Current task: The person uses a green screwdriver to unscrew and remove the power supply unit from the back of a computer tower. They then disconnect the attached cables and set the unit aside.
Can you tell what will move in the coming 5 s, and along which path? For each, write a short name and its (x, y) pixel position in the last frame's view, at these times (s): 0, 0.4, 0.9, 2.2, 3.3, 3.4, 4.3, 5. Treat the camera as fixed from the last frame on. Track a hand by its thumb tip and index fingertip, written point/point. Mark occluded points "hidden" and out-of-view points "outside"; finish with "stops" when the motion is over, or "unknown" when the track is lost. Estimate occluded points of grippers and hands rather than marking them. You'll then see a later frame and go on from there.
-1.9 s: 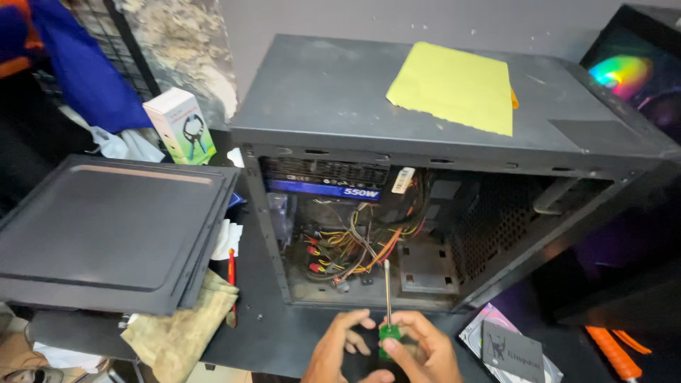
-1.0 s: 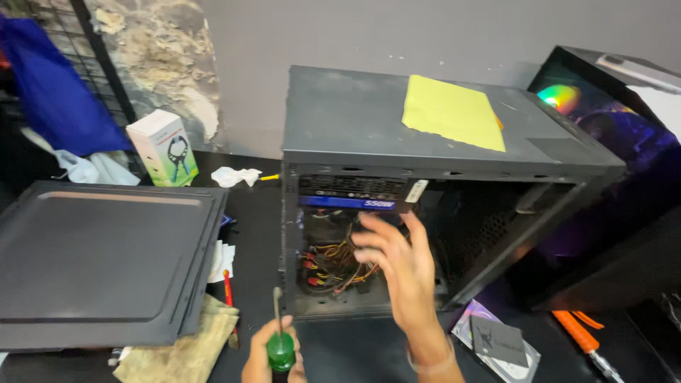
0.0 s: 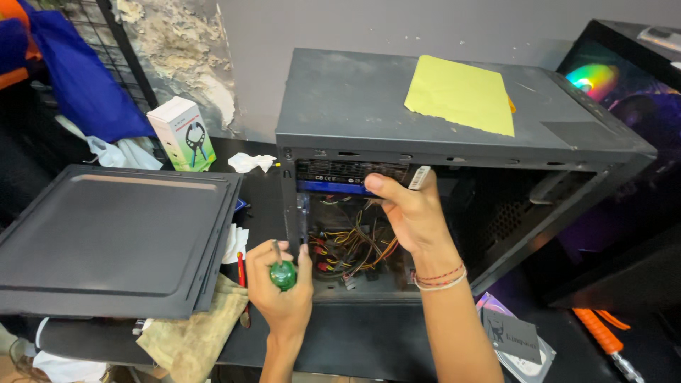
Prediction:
green-handled screwdriver: (282, 271) (280, 271) (273, 268) (182, 220) (179, 180) (180, 180) (169, 175) (156, 167)
open dark gray computer tower: (426, 179) (426, 179) (430, 177) (379, 175) stops
left hand: (303, 254)/(290, 266) (301, 254)/(289, 266) (305, 258)/(283, 270) (173, 232)/(169, 215) (167, 182)/(170, 173) (167, 181)/(170, 173) (156, 186)/(155, 170) (142, 176)/(130, 169)
right hand: (369, 186)/(380, 177) (372, 188)/(385, 182) (386, 190)/(399, 184) (303, 215)/(313, 198) (330, 205)/(337, 237) (325, 204)/(318, 227) (304, 216)/(306, 218) (271, 203)/(280, 210)

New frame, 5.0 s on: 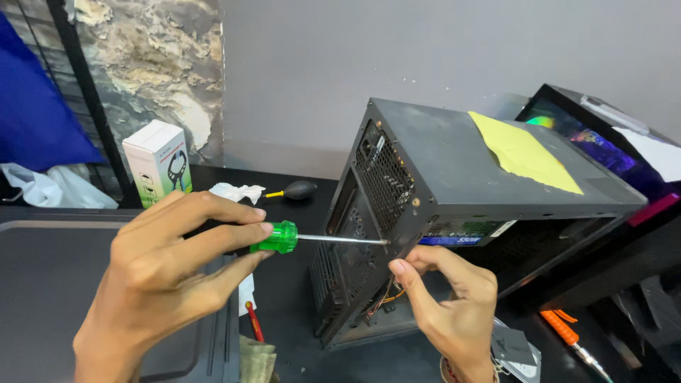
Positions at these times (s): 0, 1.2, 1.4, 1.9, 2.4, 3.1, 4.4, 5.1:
left hand: (266, 248)/(265, 244) (283, 257)/(261, 262) (234, 296)/(244, 251) (245, 207)/(236, 218) (226, 214)/(225, 224) (233, 249)/(239, 214) (221, 245)/(206, 204) (223, 243)/(214, 229)
right hand: (397, 265)/(404, 271) (396, 270)/(407, 282) (398, 270)/(409, 285) (400, 273)/(412, 285) (401, 274)/(411, 287) (402, 274)/(411, 288) stops

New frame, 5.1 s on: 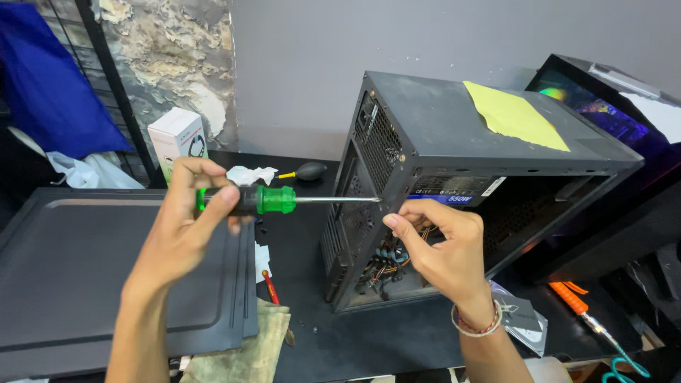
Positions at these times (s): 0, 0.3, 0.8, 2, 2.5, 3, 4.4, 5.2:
green-handled screwdriver: (285, 199) (285, 202) (286, 202) (274, 211) (272, 214) (273, 220) (273, 223) (279, 221)
small metal screw: (379, 199) (379, 199) (378, 199) hidden (367, 208) (365, 216) hidden hidden
left hand: (230, 198)/(222, 187) (240, 229)/(207, 184) (240, 220)/(223, 183) (217, 209)/(227, 214) (215, 213)/(225, 216) (216, 218)/(226, 223) (217, 220)/(226, 225) (224, 217)/(235, 225)
right hand: (389, 222)/(397, 230) (379, 213)/(393, 207) (380, 207)/(395, 216) (394, 206)/(398, 219) (380, 213)/(397, 207) (395, 198)/(394, 212) (399, 189)/(400, 215) (395, 198)/(400, 224)

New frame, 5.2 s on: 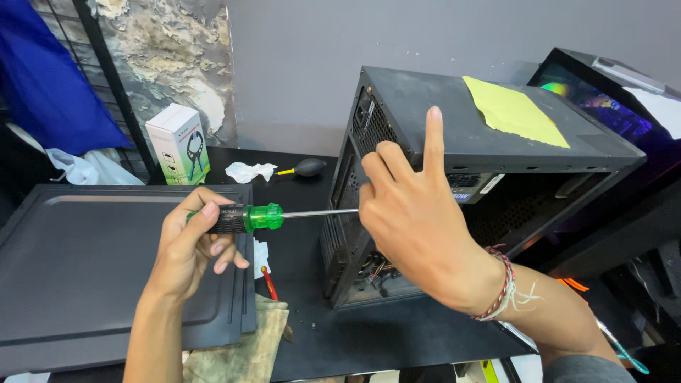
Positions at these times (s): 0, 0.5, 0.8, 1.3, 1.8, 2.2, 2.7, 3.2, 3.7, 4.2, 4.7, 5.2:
green-handled screwdriver: (273, 216) (271, 209) (270, 208) (280, 206) (279, 207) (273, 210) (246, 235) (227, 262) (240, 184) (259, 143) stops
left hand: (218, 212)/(229, 220) (214, 205)/(225, 213) (214, 203)/(225, 211) (226, 204)/(234, 209) (223, 210)/(234, 210) (215, 211)/(227, 214) (179, 244)/(197, 243) (170, 290)/(188, 277) (189, 205)/(189, 201) (215, 146)/(218, 141) (221, 145)/(225, 141) (217, 143)/(220, 138)
right hand: (388, 192)/(393, 219) (372, 201)/(388, 205) (390, 190)/(386, 201) (368, 180)/(391, 195) (387, 185)/(383, 207) (377, 212)/(382, 191) (329, 232)/(347, 228) (325, 258)/(334, 262) (320, 169)/(318, 160) (330, 148)/(338, 137) (346, 157)/(338, 140) (344, 153)/(341, 134)

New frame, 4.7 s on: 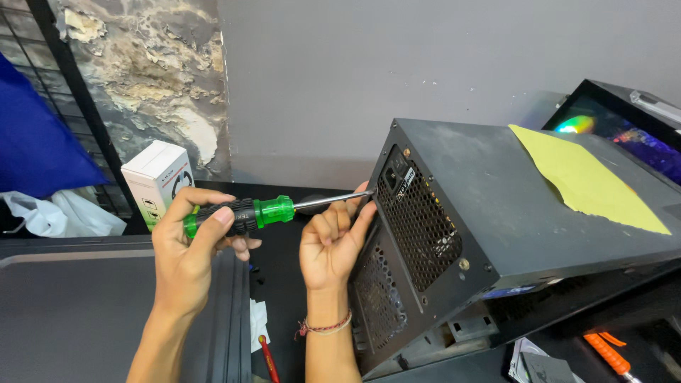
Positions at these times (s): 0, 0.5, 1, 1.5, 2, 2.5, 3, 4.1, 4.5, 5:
green-handled screwdriver: (282, 209) (279, 206) (281, 203) (279, 196) (280, 193) (281, 201) (273, 201) (263, 185) (265, 189) (271, 184)
left hand: (225, 216)/(230, 206) (221, 213)/(224, 204) (221, 209)/(226, 197) (214, 177)/(235, 217) (207, 182)/(216, 186) (227, 232)/(220, 185) (221, 201)/(224, 186) (225, 184)/(222, 176) (226, 208)/(220, 175) (225, 201)/(223, 172)

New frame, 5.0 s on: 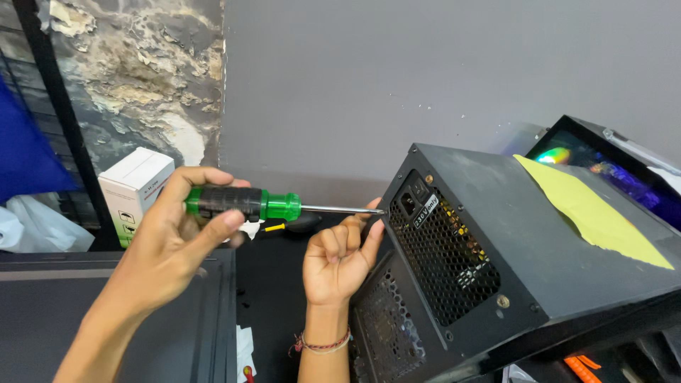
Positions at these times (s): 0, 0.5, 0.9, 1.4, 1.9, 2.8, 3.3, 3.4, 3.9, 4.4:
green-handled screwdriver: (285, 205) (285, 211) (287, 210) (285, 214) (284, 219) stops
left hand: (235, 222)/(232, 190) (235, 199)/(233, 191) (241, 231)/(219, 190) (236, 236)/(224, 195) (226, 215)/(219, 205) (228, 207)/(224, 211) (230, 210)/(226, 222) (237, 256)/(222, 210) (233, 245)/(212, 201) (235, 209)/(233, 246)

